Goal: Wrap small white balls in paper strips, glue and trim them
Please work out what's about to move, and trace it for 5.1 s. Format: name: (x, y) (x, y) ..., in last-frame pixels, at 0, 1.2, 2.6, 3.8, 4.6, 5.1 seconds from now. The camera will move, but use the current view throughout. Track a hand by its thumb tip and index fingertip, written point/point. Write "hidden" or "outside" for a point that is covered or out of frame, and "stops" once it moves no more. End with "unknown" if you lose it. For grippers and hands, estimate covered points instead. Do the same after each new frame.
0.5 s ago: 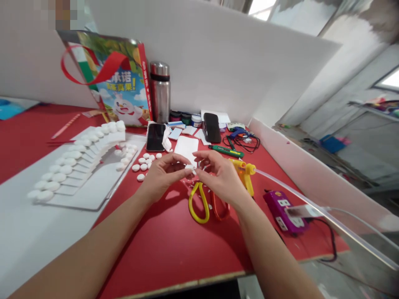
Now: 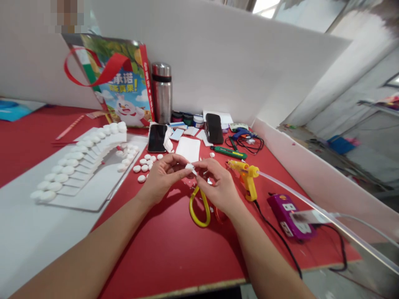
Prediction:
scissors with yellow and red handles: (203, 198) (203, 198) (203, 198) (225, 190) (208, 195) (205, 193)
left hand: (192, 170)/(187, 164) (195, 176)/(191, 162) (195, 172)/(196, 165) (184, 167)/(185, 161) (190, 172)/(189, 168) (192, 173)/(190, 169)
right hand: (199, 176)/(191, 168) (200, 179)/(188, 173) (193, 175)/(194, 170) (213, 198)/(221, 184) (192, 210)/(209, 185) (194, 204)/(206, 185)

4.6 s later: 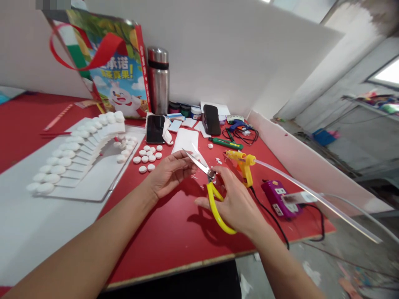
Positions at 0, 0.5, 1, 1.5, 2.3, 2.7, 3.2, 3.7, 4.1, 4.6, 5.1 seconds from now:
scissors with yellow and red handles: (213, 180) (210, 179) (210, 183) (219, 184) (223, 186) (222, 187) (222, 189) (226, 189) (222, 189) stops
small paper-wrapped white ball: (192, 158) (193, 157) (194, 160) (197, 162) stops
left hand: (194, 161)/(192, 157) (196, 161)/(193, 158) (195, 162)/(192, 160) (196, 164)/(195, 159) (200, 166)/(199, 159) stops
right hand: (196, 197)/(210, 173) (197, 191)/(208, 174) (200, 189)/(208, 177) (208, 190)/(216, 181) (212, 196)/(224, 175) (212, 195)/(222, 178) (212, 195)/(220, 182) (214, 193)/(223, 183) (208, 201)/(220, 179) stops

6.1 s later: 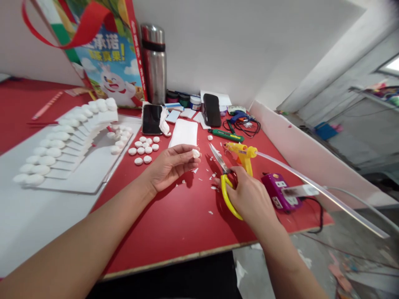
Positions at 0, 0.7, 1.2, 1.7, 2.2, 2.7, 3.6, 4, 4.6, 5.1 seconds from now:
scissors with yellow and red handles: (227, 174) (206, 213) (227, 179) (216, 190) stops
small paper-wrapped white ball: (195, 154) (167, 131) (179, 139) (185, 145) (190, 149) stops
left hand: (195, 154)/(197, 149) (169, 132)/(166, 123) (177, 140)/(180, 132) (186, 141)/(186, 147) (191, 146)/(194, 142) (192, 146)/(192, 144) (192, 151)/(197, 147) (191, 150)/(195, 148) stops
right hand: (223, 179)/(229, 173) (211, 222)/(207, 199) (228, 186)/(231, 172) (199, 155)/(196, 150) (186, 152)/(187, 152) (186, 154)/(189, 147) (191, 148)/(191, 152) stops

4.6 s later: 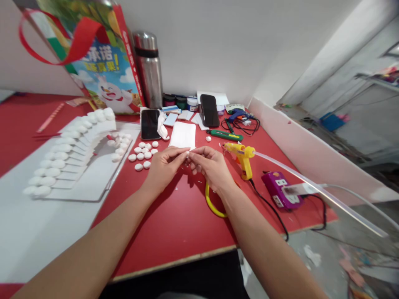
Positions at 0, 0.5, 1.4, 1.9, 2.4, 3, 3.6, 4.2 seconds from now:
scissors with yellow and red handles: (213, 194) (213, 194) (213, 194) (213, 194) (213, 194) (213, 194) (215, 175) hidden
left hand: (189, 154)/(192, 150) (188, 154)/(192, 153) (191, 157)/(190, 156) (190, 158)/(195, 151) (192, 157)/(183, 154) (192, 159)/(194, 151) (191, 153)/(187, 150) (195, 157)/(191, 153)
right hand: (189, 153)/(192, 155) (188, 155)/(191, 157) (188, 155)/(190, 154) (190, 153)/(193, 153) (189, 155)/(192, 156) (192, 155)/(193, 156) (219, 190)/(222, 184) unknown

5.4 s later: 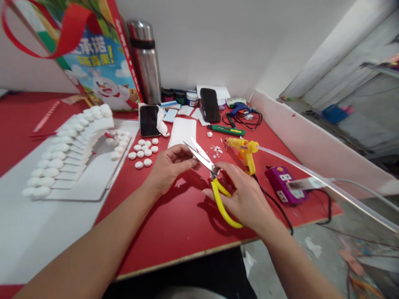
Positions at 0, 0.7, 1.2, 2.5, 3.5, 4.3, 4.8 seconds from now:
scissors with yellow and red handles: (216, 176) (228, 172) (219, 178) (223, 177) (209, 168) stops
small paper-wrapped white ball: (195, 157) (194, 154) (194, 154) (196, 157) (186, 150) (189, 153) (171, 149)
left hand: (199, 161)/(196, 154) (197, 155)/(197, 151) (197, 158)/(194, 152) (197, 159)/(197, 152) (191, 153)/(190, 150) (192, 157)/(197, 148) (176, 150)/(174, 147)
right hand: (207, 188)/(214, 168) (216, 177)/(226, 165) (206, 194)/(217, 170) (212, 180)/(221, 170) (190, 141)/(194, 149) (186, 154)/(193, 156) (199, 135)/(200, 141)

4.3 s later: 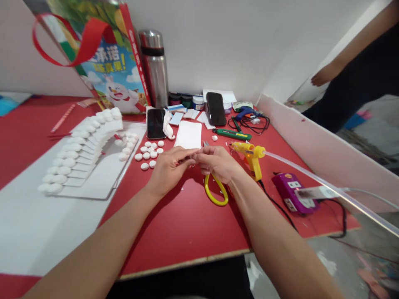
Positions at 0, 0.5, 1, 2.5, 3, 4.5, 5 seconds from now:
small paper-wrapped white ball: (194, 156) (176, 151) (160, 157) (157, 157) (157, 157) hidden hidden
thin white paper sheet: (189, 135) (189, 135) (189, 135) (190, 141) (190, 141) (203, 156) (199, 160)
left hand: (197, 160)/(202, 151) (180, 153)/(179, 150) (162, 158)/(161, 154) (193, 162)/(193, 166) (193, 163)/(191, 167) (186, 150)/(188, 150) (187, 149)/(185, 141)
right hand: (191, 157)/(197, 159) (204, 139)/(205, 145) (204, 142)/(203, 145) (198, 147)/(197, 149) (195, 150)/(195, 153) (215, 126)/(200, 142) (199, 154)/(197, 160)

